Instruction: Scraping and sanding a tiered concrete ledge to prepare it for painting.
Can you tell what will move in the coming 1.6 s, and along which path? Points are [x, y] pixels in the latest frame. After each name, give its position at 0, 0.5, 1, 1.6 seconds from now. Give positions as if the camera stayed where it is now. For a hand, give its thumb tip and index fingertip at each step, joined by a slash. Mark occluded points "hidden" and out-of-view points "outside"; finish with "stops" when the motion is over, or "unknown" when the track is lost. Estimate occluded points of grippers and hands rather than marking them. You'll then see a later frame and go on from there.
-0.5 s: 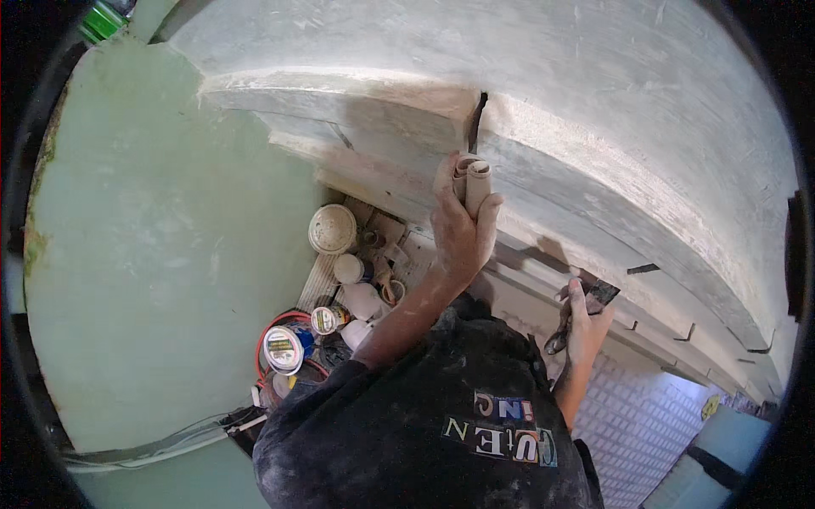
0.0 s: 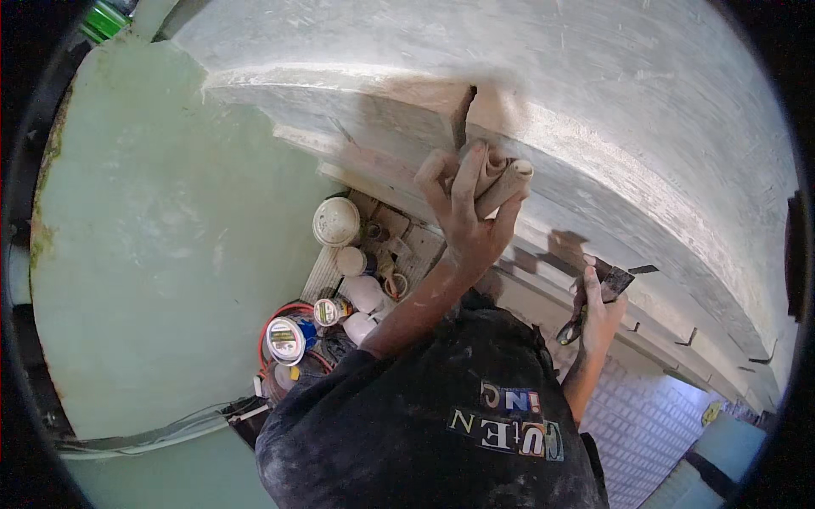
rolled beige sandpaper: [497, 181] [483, 158] [491, 159] [496, 182]
dark metal scraper: [599, 296] [598, 286] [594, 283] [597, 278]
left hand: [517, 181]/[478, 143] [512, 169]/[448, 125] [512, 171]/[452, 138] [496, 184]/[479, 157]

